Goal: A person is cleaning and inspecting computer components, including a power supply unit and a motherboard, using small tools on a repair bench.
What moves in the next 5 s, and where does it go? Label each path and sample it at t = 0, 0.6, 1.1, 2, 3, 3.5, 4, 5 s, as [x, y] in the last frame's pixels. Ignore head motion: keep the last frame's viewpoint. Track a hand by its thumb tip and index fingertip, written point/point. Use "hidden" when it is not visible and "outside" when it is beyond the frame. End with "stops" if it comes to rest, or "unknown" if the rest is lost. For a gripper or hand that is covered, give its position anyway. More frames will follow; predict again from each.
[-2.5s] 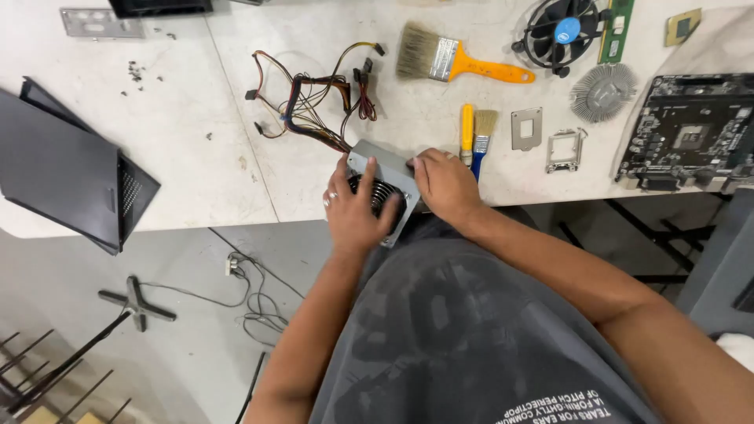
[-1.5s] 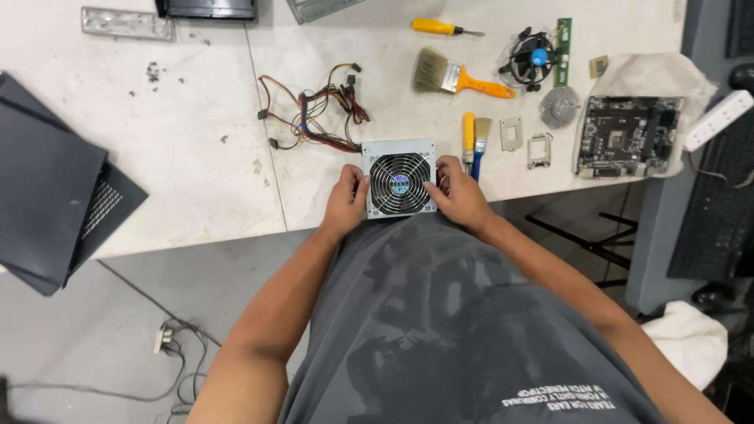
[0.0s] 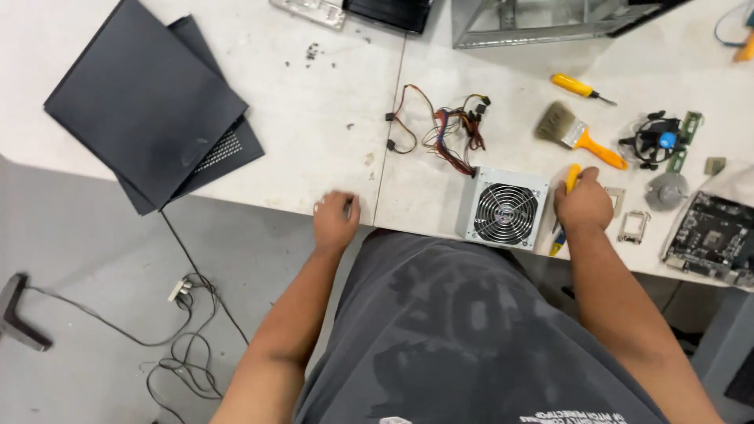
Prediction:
yellow-handled screwdriver: [570, 186] [608, 220] [614, 214] [565, 178] [502, 171] [493, 169] [490, 161] [489, 159]
left hand: [356, 199]/[354, 200] [349, 126]/[349, 127] [408, 159]/[410, 153] [499, 184]/[495, 181] [479, 181]/[474, 157] [479, 182]/[478, 165] stops
right hand: [561, 184]/[582, 181] [609, 218]/[624, 215] [622, 215]/[633, 208] [577, 180]/[562, 175] [496, 174]/[494, 169] [488, 174]/[489, 168] stops

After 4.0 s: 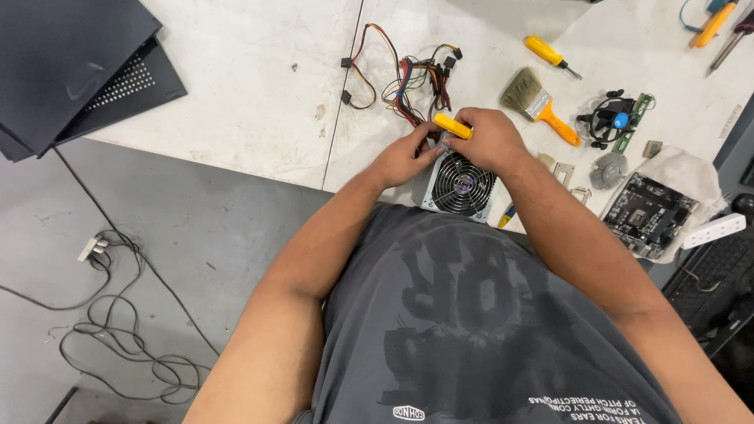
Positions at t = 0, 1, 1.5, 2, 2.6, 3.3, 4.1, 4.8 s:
yellow-handled screwdriver: [454, 127] [453, 125] [452, 123] [506, 114] [535, 159] [505, 191] [539, 168] [532, 150]
left hand: [441, 149]/[441, 131] [440, 151]/[439, 131] [442, 149]/[442, 131] [315, 120]/[313, 113] [293, 73]/[289, 72] [482, 177]/[478, 188] [514, 157]/[515, 143] [502, 156]/[505, 143]
right hand: [449, 143]/[457, 132] [447, 144]/[452, 133] [445, 144]/[453, 135] [489, 122]/[494, 121] [524, 159]/[522, 167] [481, 195]/[481, 188] [523, 169]/[524, 166] [521, 160]/[522, 158]

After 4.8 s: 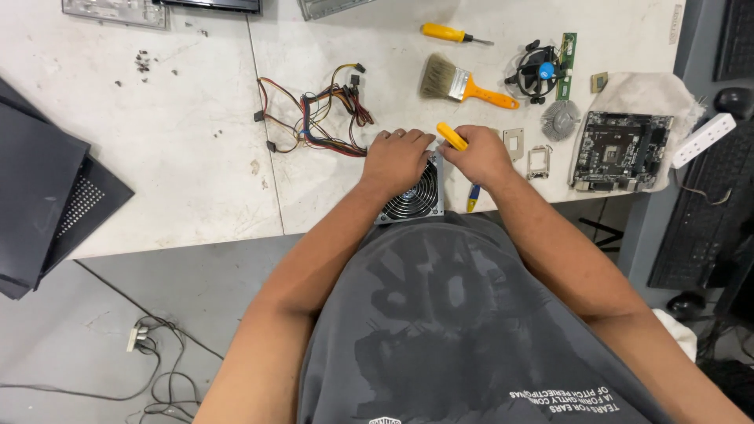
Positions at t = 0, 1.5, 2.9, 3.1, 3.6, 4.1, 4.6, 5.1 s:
yellow-handled screwdriver: [454, 138] [448, 133] [489, 180] [485, 198] [443, 229] [471, 235] [467, 211] [460, 206]
left hand: [428, 152]/[429, 138] [427, 152]/[429, 139] [227, 138]/[222, 139] [228, 140]/[223, 140] [415, 236]/[413, 240] [449, 227]/[446, 243] [389, 189]/[385, 176] [386, 190]/[385, 179]
right hand: [446, 151]/[448, 147] [440, 150]/[442, 148] [477, 182]/[478, 185] [477, 204]/[476, 208] [420, 241]/[419, 228] [453, 237]/[456, 232] [453, 219]/[455, 213] [449, 221]/[452, 215]

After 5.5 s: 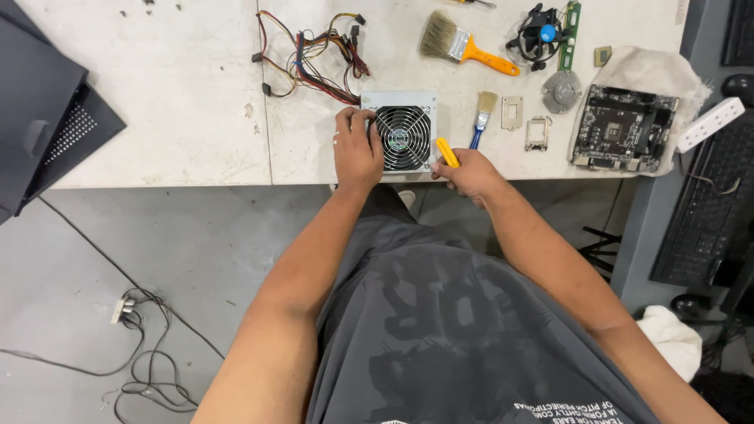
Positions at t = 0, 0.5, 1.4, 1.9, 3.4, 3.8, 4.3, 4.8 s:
yellow-handled screwdriver: [448, 153] [451, 156] [484, 188] [456, 195] [371, 166] [366, 162] [353, 168] [352, 169]
left hand: [372, 127]/[373, 117] [373, 126]/[376, 117] [226, 67]/[219, 65] [227, 56]/[223, 54] [358, 167]/[365, 180] [341, 159]/[350, 169] [341, 158]/[352, 167] [346, 168]/[356, 171]
right hand: [435, 169]/[437, 171] [435, 167]/[437, 168] [474, 188]/[477, 196] [450, 195]/[450, 203] [359, 168]/[364, 166] [365, 164]/[363, 160] [362, 173]/[362, 163] [364, 171]/[362, 166]

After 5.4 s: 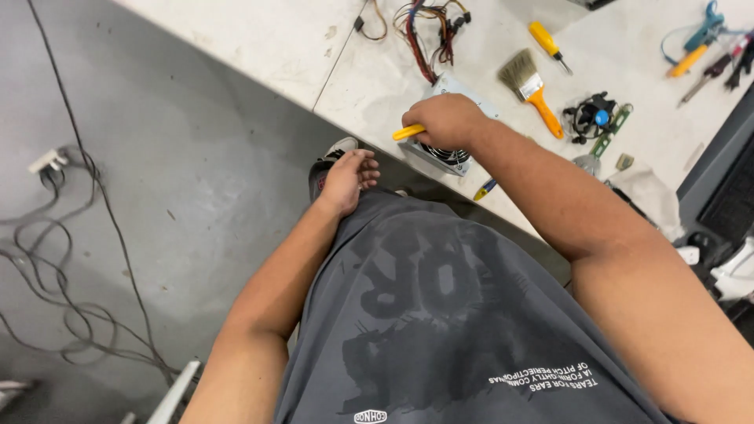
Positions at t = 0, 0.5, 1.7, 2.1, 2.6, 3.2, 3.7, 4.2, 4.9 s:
grey power supply unit with fan and cables: [449, 130] [449, 130] [456, 125] [458, 120] [455, 112] [455, 103] stops
yellow-handled screwdriver: [410, 132] [408, 133] [504, 65] [494, 59] [480, 54] [480, 42] [478, 52] [489, 36] [486, 39]
left hand: [361, 154]/[373, 156] [316, 172]/[326, 172] [450, 73]/[456, 63] [452, 72]/[457, 62] [447, 73]/[456, 57] [457, 53]/[497, 22] [473, 70]/[480, 52] [476, 43]/[477, 45] [471, 47]/[468, 50]
right hand: [419, 137]/[411, 131] [411, 142]/[406, 135] [503, 66]/[510, 58] [497, 57]/[501, 55] [478, 47]/[494, 67] [488, 37]/[505, 69] [484, 33]/[501, 82] [477, 35]/[511, 42] [475, 32]/[508, 40]

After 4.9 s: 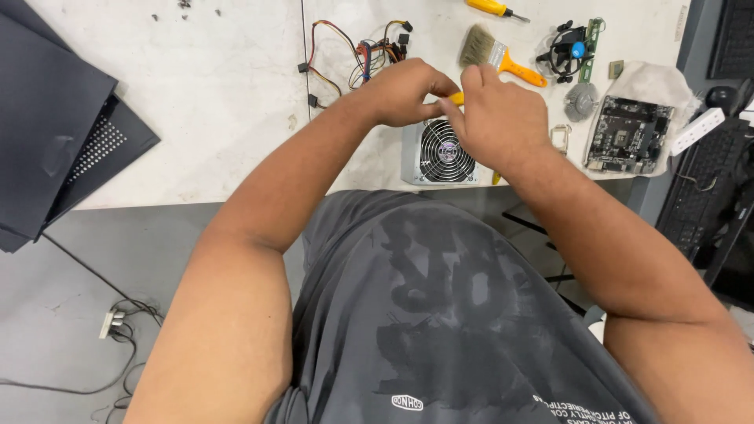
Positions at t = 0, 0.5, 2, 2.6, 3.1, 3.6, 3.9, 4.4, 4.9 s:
grey power supply unit with fan and cables: [444, 146] [444, 146] [444, 146] [454, 154] [453, 148] [455, 152] [457, 154] [467, 152] [478, 149]
yellow-handled screwdriver: [455, 100] [445, 110] [454, 110] [452, 110] [506, 113] [554, 118] [559, 119] [547, 119] [544, 110]
left hand: [442, 108]/[439, 110] [449, 127]/[455, 100] [448, 125]/[458, 112] [453, 130]/[454, 115] [433, 126]/[442, 100] [487, 129]/[492, 116] [488, 131]/[491, 115] [497, 131]/[508, 109] [522, 133]/[545, 103]
right hand: [442, 102]/[476, 89] [451, 94]/[477, 110] [443, 114]/[463, 101] [454, 120]/[461, 108] [507, 113]/[508, 101] [561, 117]/[563, 113] [562, 118]/[565, 112] [546, 121]/[555, 118] [545, 108]/[557, 116]

